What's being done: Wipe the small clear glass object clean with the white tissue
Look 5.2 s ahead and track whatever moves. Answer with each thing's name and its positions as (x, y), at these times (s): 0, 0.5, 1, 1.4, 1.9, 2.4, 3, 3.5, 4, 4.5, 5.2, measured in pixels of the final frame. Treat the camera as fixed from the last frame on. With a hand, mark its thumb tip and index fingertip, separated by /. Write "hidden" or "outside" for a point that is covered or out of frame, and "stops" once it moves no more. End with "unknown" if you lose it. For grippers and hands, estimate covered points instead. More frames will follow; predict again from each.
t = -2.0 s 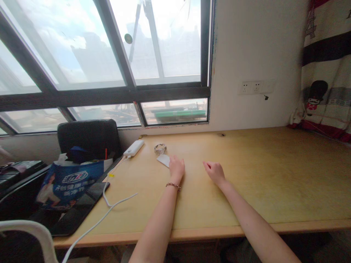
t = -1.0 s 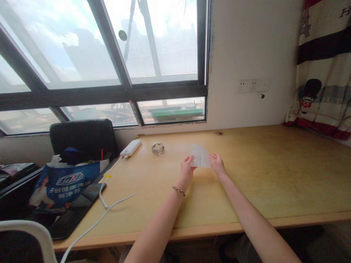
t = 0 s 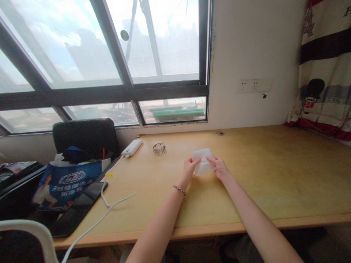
left hand: (201, 159)/(201, 158) (198, 158)/(198, 157) (201, 161)/(201, 162) (201, 161)/(201, 161) (201, 160)/(200, 160) (201, 160)/(201, 161) (201, 161)/(201, 161) (199, 159)/(200, 160) (199, 159)/(199, 158) (197, 157)/(198, 159) (163, 152)/(160, 150)
right hand: (207, 158)/(206, 157) (209, 157)/(206, 157) (212, 156)/(212, 159) (210, 158)/(211, 158) (212, 156)/(212, 154) (209, 158)/(210, 158) (212, 157)/(214, 157) (206, 160)/(206, 159) (210, 155)/(209, 157) (207, 159)/(207, 159) (208, 160)/(207, 161)

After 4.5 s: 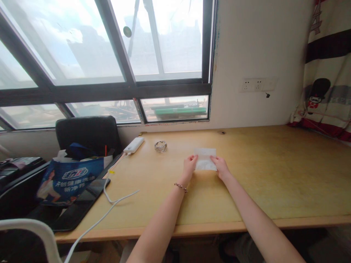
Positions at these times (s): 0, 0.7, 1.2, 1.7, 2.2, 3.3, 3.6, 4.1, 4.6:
white tissue: (206, 159) (204, 161) (204, 163) (209, 158) (207, 157) (207, 162) (207, 166) (206, 160) (208, 170)
small clear glass ashtray: (161, 146) (161, 146) (164, 146) (202, 151) (206, 155) (196, 157) (201, 160) (202, 161) (204, 159)
left hand: (199, 156)/(200, 158) (165, 150)/(162, 148) (167, 151)/(164, 149) (203, 160)/(202, 157) (203, 160)/(200, 157) (199, 161)/(198, 160) (204, 166)/(203, 161) (203, 165)/(201, 164) (208, 168)/(205, 158)
right hand: (209, 157)/(209, 158) (210, 159)/(209, 160) (208, 159)/(208, 161) (212, 153)/(208, 154) (209, 155)/(207, 157) (206, 158)/(206, 156) (204, 162)/(204, 162) (207, 158)/(207, 161) (209, 158)/(207, 166)

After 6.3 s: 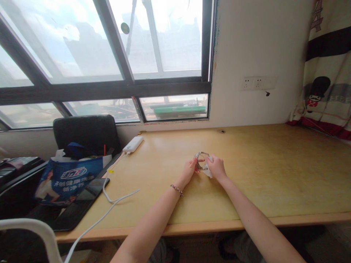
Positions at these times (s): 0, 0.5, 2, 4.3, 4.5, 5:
left hand: (197, 157)/(204, 161) (208, 167)/(208, 161) (201, 160)/(204, 168) (204, 163)/(205, 165) (203, 161)/(204, 166) (199, 159)/(201, 170)
right hand: (207, 158)/(208, 162) (209, 157)/(206, 164) (207, 160)/(207, 167) (204, 162)/(204, 169) (207, 159)/(207, 168) (203, 166)/(205, 168)

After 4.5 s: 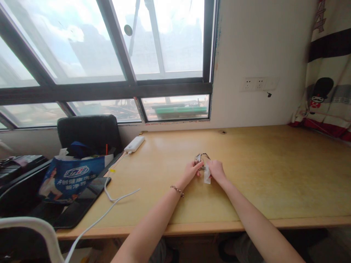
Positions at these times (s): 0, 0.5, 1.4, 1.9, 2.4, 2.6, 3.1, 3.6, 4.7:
white tissue: (207, 174) (205, 172) (206, 173) (206, 173) (205, 171) (206, 176) (209, 172) (207, 170) (202, 162)
small clear glass ashtray: (202, 161) (201, 165) (202, 163) (203, 166) (203, 162) (201, 163) (202, 169) (203, 165) (200, 157)
left hand: (203, 162)/(204, 167) (199, 160)/(202, 171) (206, 167)/(202, 171) (201, 163)/(200, 173) (205, 165)/(205, 167) (202, 163)/(203, 169) (199, 163)/(201, 174) (200, 163)/(204, 167) (200, 163)/(201, 159)
right hand: (207, 160)/(208, 169) (203, 166)/(205, 169) (203, 166)/(203, 171) (204, 164)/(205, 169) (205, 161)/(204, 168) (202, 164)/(205, 171) (202, 162)/(207, 166) (205, 160)/(204, 164) (200, 163)/(198, 167)

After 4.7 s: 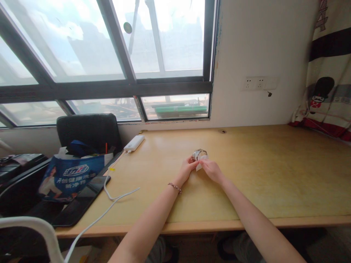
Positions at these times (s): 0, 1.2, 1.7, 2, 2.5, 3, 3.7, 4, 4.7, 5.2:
white tissue: (201, 161) (203, 157) (203, 157) (203, 159) (201, 160) (202, 166) (196, 157) (198, 153) (204, 157) (198, 160)
small clear glass ashtray: (200, 156) (200, 157) (204, 155) (203, 151) (203, 154) (206, 154) (203, 158) (201, 162) (211, 155) (205, 160)
left hand: (200, 162)/(201, 158) (202, 162)/(203, 159) (203, 164)/(201, 152) (200, 157)/(203, 156) (201, 160)/(205, 156) (202, 161)/(203, 161) (194, 156)/(195, 154) (195, 155)/(199, 153) (202, 162)/(205, 154) (199, 158)/(200, 153)
right hand: (200, 162)/(197, 166) (201, 161)/(199, 162) (208, 155)/(203, 153) (210, 155)/(205, 153) (213, 152)/(201, 153) (214, 152)/(206, 155) (209, 154)/(205, 154) (204, 158)/(202, 158) (218, 153)/(216, 154) (210, 154)/(209, 157)

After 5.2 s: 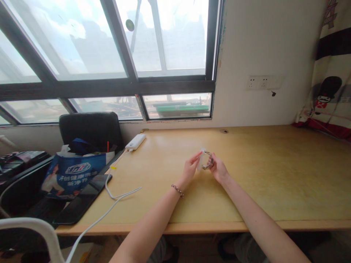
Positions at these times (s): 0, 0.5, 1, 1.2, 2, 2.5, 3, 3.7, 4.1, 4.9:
white tissue: (201, 160) (202, 155) (198, 160) (198, 161) (204, 155) (200, 153) (201, 153) (207, 156) (203, 155) (208, 152)
small clear glass ashtray: (207, 160) (202, 164) (206, 159) (208, 157) (212, 156) (208, 159) (206, 163) (213, 157) (214, 155) (211, 166)
left hand: (201, 158)/(203, 152) (201, 158)/(203, 154) (200, 156)/(201, 153) (200, 158)/(201, 154) (206, 165)/(210, 160) (203, 161)/(207, 157) (201, 162)/(208, 158) (205, 168)/(216, 166) (204, 167)/(214, 164) (202, 161)/(208, 157)
right hand: (212, 154)/(211, 157) (208, 156)/(206, 160) (214, 153)/(212, 156) (216, 153)/(215, 156) (219, 153)/(217, 155) (216, 153)/(215, 158) (211, 154)/(208, 157) (221, 154)/(214, 154) (221, 155)/(218, 155) (215, 157)/(217, 162)

